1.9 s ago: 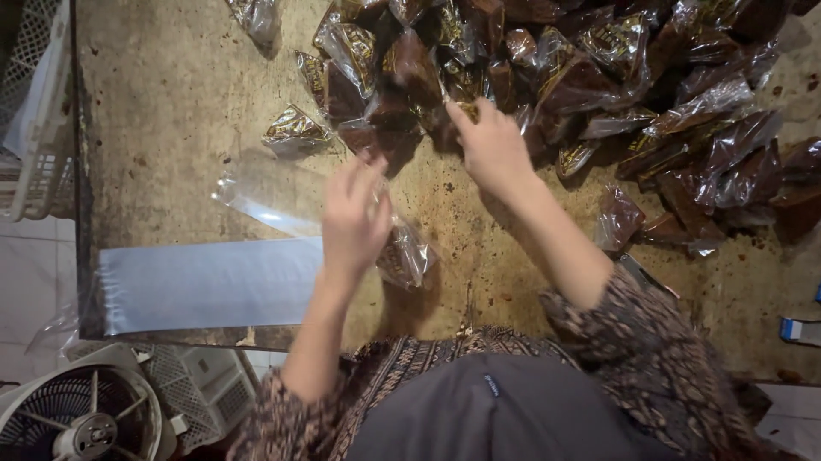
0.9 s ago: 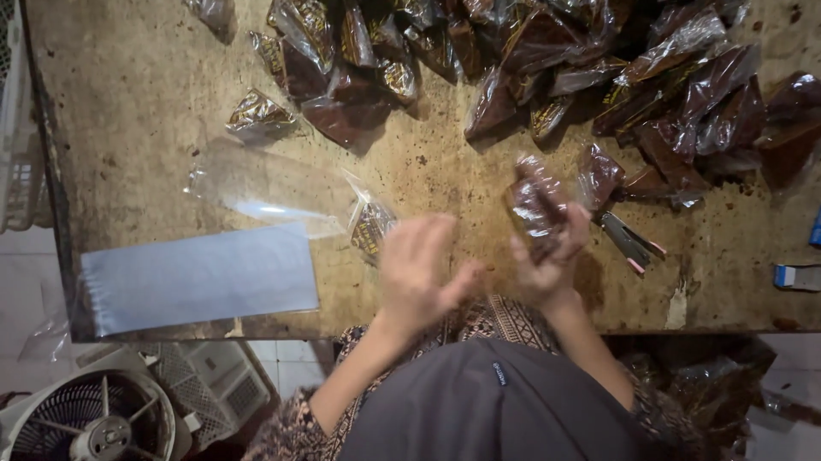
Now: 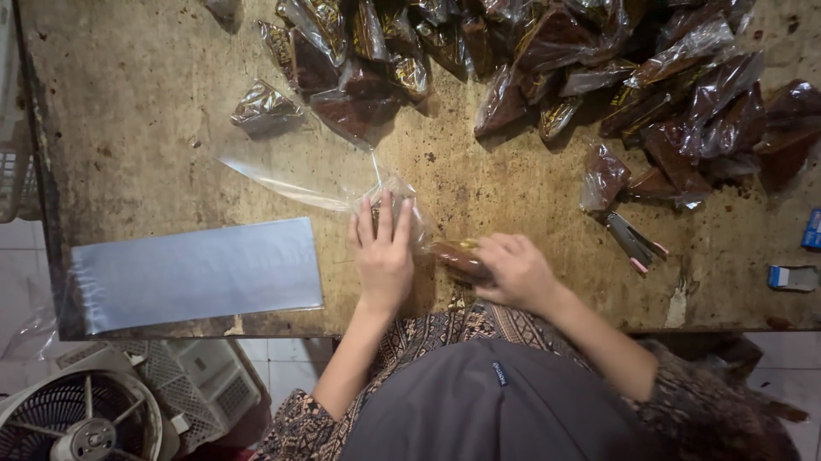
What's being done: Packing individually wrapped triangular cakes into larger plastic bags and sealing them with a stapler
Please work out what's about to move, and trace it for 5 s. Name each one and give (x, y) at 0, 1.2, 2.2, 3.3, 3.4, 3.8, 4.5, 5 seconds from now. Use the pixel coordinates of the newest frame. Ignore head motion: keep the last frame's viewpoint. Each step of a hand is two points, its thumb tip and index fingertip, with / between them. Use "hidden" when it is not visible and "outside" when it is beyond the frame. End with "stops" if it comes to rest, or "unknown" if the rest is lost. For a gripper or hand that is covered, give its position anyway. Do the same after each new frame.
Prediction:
clear plastic bag: (321, 190) (287, 193) (302, 200) (296, 175) (305, 165) (309, 167) (369, 154) (398, 149)
wrapped triangular cake: (459, 260) (387, 198) (389, 205) (383, 185) (375, 178) (378, 187) (398, 193) (420, 179)
wrapped triangular cake: (409, 74) (410, 70) (488, 192) (488, 239) (509, 235) (452, 248) (430, 240) (446, 216)
wrapped triangular cake: (355, 115) (355, 115) hidden (465, 239) (487, 240) (452, 262) hidden hidden
left hand: (399, 229)/(410, 201) (392, 210)/(349, 159) (415, 237)/(379, 189) (387, 210)/(397, 173) (380, 206)/(399, 175) (392, 195)/(395, 168) (426, 226)/(442, 208) (435, 249)/(460, 232)
right hand: (469, 284)/(471, 248) (397, 84)/(424, 47) (475, 220)/(460, 184) (498, 220)/(464, 209) (518, 218)/(481, 212) (444, 242)/(445, 201) (414, 259)/(414, 239) (460, 237)/(452, 212)

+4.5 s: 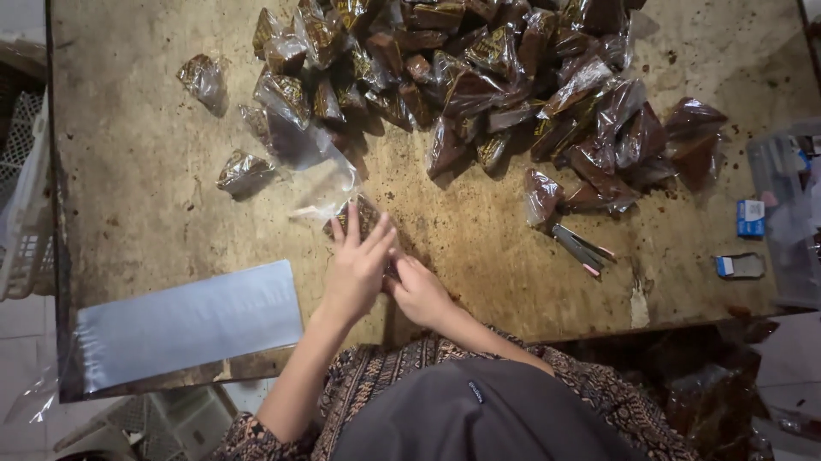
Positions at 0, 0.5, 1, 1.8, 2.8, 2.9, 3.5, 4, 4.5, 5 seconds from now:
clear plastic bag: (327, 192) (351, 186) (317, 216) (314, 212) (316, 205) (320, 203) (324, 235) (352, 224) (363, 218) (341, 215)
wrapped triangular cake: (353, 220) (373, 209) (338, 227) (339, 220) (329, 205) (329, 206) (331, 234) (317, 197) (326, 196) (293, 195)
wrapped triangular cake: (391, 262) (402, 240) (373, 252) hidden hidden hidden hidden hidden hidden hidden
wrapped triangular cake: (513, 117) (513, 117) (513, 117) (492, 142) (455, 253) (454, 272) (409, 242) (375, 235) (387, 218) (362, 219)
left hand: (386, 250)/(397, 233) (401, 273)/(419, 254) (395, 295)/(397, 262) (449, 128)/(446, 126) (375, 253)/(386, 218) (388, 248)/(389, 228) (403, 250)/(401, 238) (446, 267)/(441, 258) (405, 223)/(398, 196) (398, 233)/(391, 205)
right hand: (380, 282)/(380, 265) (419, 258)/(412, 238) (461, 202)/(457, 185) (484, 161)/(496, 144) (452, 281)/(442, 253) (454, 295)/(439, 267) (410, 238)/(428, 230) (390, 271)/(398, 249) (399, 245)/(412, 230) (394, 265)/(392, 259)

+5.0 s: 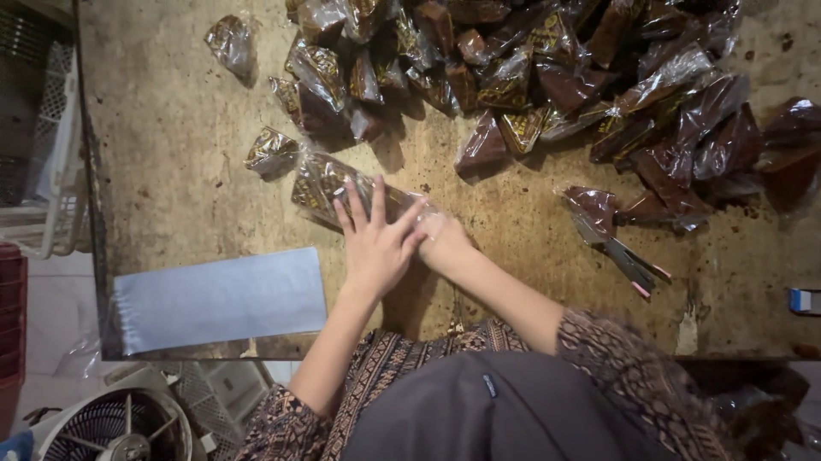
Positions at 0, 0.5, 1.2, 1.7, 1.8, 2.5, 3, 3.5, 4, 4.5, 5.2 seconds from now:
clear plastic bag: (369, 207) (371, 219) (371, 219) (371, 219) (363, 221) (369, 211) (371, 215) (376, 218) (372, 216) (426, 229) (484, 251)
wrapped triangular cake: (481, 146) (481, 146) (449, 169) hidden hidden hidden hidden hidden hidden hidden hidden
wrapped triangular cake: (522, 131) (515, 126) (496, 181) (521, 219) (513, 222) (469, 284) (460, 272) (431, 261) (413, 253) hidden hidden
left hand: (429, 236)/(425, 203) (441, 201)/(426, 149) (439, 174)/(446, 162) (489, 241)/(452, 188) (489, 279)/(488, 254) (439, 285)/(450, 254) (438, 276)/(453, 250) (468, 292)/(480, 268) (466, 287)/(459, 266) (471, 319)/(456, 251) (454, 268)/(459, 265)
right hand: (421, 259)/(419, 253) (507, 153)/(511, 119) (491, 207)/(504, 164) (506, 237)/(508, 198) (513, 246)/(507, 212) (456, 276)/(446, 253) (461, 264)/(449, 237) (447, 276)/(441, 245) (427, 245)/(429, 204) (454, 295)/(418, 249) (541, 298)/(562, 302)

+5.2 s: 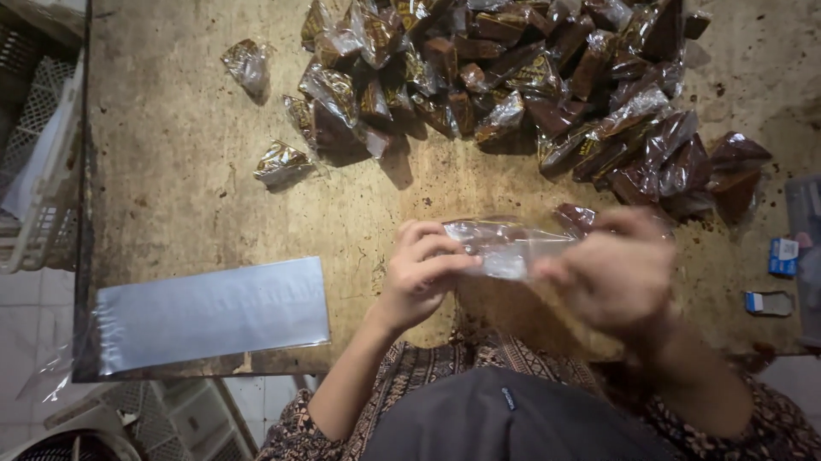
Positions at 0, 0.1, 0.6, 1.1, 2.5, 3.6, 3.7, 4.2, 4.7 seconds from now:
clear plastic bag: (494, 250) (505, 243) (506, 254) (521, 245) (485, 280) (501, 269) (505, 271) (519, 268) (519, 269)
stapler with pink tip: (620, 278) (620, 278) (620, 278) (620, 278) (620, 278) (560, 279) (564, 275) (591, 261) (600, 251)
left hand: (469, 263)/(477, 258) (475, 261)/(475, 256) (490, 267)/(476, 268) (498, 282)/(497, 267) (510, 302)/(503, 261) (510, 266)/(506, 222) (511, 265)/(517, 248) (535, 265)/(530, 262) (543, 287)/(541, 284)
right hand: (565, 270)/(576, 281) (624, 219)/(656, 246) (574, 260)/(591, 257) (528, 219)/(525, 222) (501, 289)/(508, 282) (518, 271)/(514, 253) (518, 268)/(517, 259) (580, 262)/(555, 248) (644, 252)/(594, 240)

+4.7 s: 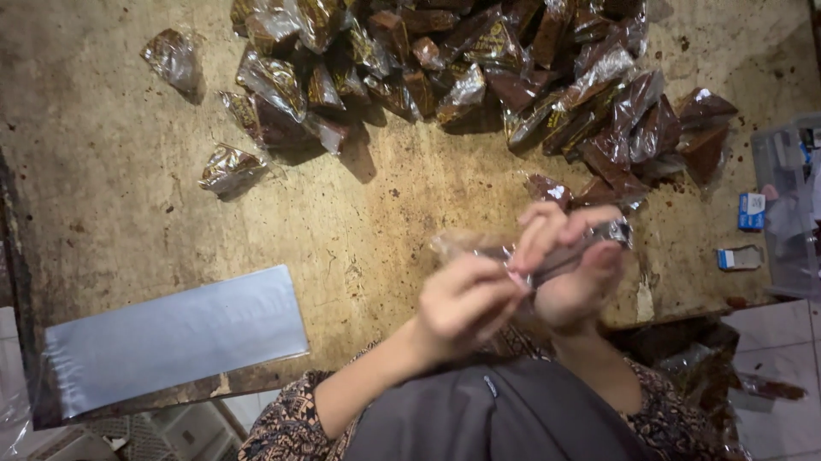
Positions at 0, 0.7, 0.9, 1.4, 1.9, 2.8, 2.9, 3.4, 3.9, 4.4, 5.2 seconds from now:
clear plastic bag: (494, 262) (579, 309) (658, 356) hidden hidden hidden hidden hidden hidden hidden hidden
clear plastic bag: hidden hidden hidden (185, 342) (182, 341) (375, 220) (371, 208) (375, 186) (391, 176) (375, 161) (383, 183)
stapler with pink tip: (575, 250) hidden hidden hidden hidden hidden hidden (632, 233) stops
wrapped triangular cake: (462, 95) (462, 95) (462, 95) (462, 95) (462, 95) (502, 103) (496, 102) (455, 222) (459, 277) (454, 254) (489, 275)
left hand: (519, 286)/(517, 284) (552, 338)/(537, 252) (576, 382)/(600, 333) (315, 315)/(285, 317) (277, 337)/(274, 330) (377, 257)/(383, 252) (391, 271)/(406, 244) (412, 263)/(421, 257) (431, 270)/(439, 247) (406, 243)/(426, 223) (433, 252)/(445, 244)
right hand: (621, 241)/(569, 230) (573, 350)/(620, 252) (655, 382)/(677, 312) (713, 283)/(714, 267) (614, 213)/(621, 200) (495, 121)/(519, 118) (487, 126)/(512, 111) (465, 253)/(445, 227) (461, 280)/(449, 239) (457, 258)/(446, 227) (514, 297)/(464, 249)

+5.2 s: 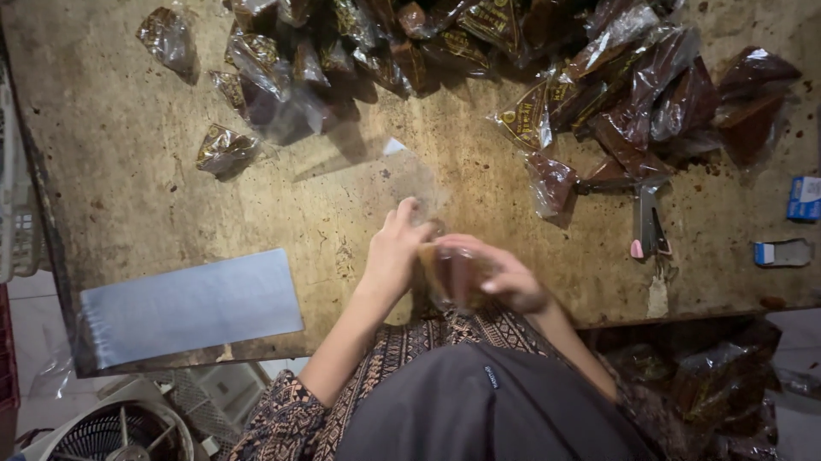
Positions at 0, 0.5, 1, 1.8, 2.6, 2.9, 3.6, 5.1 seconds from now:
clear plastic bag: (359, 173) (371, 168) (357, 156) (347, 168) (334, 168) (333, 164) (338, 174) (327, 179)
wrapped triangular cake: (458, 273) (448, 238) (409, 214) (397, 204) (376, 203) (376, 200) (356, 196) (351, 195)
wrapped triangular cake: (550, 184) (550, 184) (550, 184) (550, 184) (440, 263) (423, 222) (391, 205) hidden
wrapped triangular cake: hidden hidden hidden (550, 71) (451, 267) (429, 226) (395, 208) hidden
wrapped triangular cake: (526, 119) (526, 119) (526, 119) (526, 119) (526, 119) (526, 119) (526, 119) (527, 31)
left hand: (419, 242)/(432, 234) (429, 244)/(444, 219) (417, 236)/(423, 208) (391, 223)/(374, 190) (391, 222)/(398, 193) (387, 228)/(404, 199) (387, 239)/(381, 188) (405, 214)/(380, 173)
right hand: (489, 295)/(443, 242) (454, 251)/(453, 213) (415, 237)/(423, 204) (524, 98)/(548, 81) (448, 282)/(434, 259) (418, 237)/(418, 217) (389, 228)/(393, 223) (511, 24)/(531, 18)

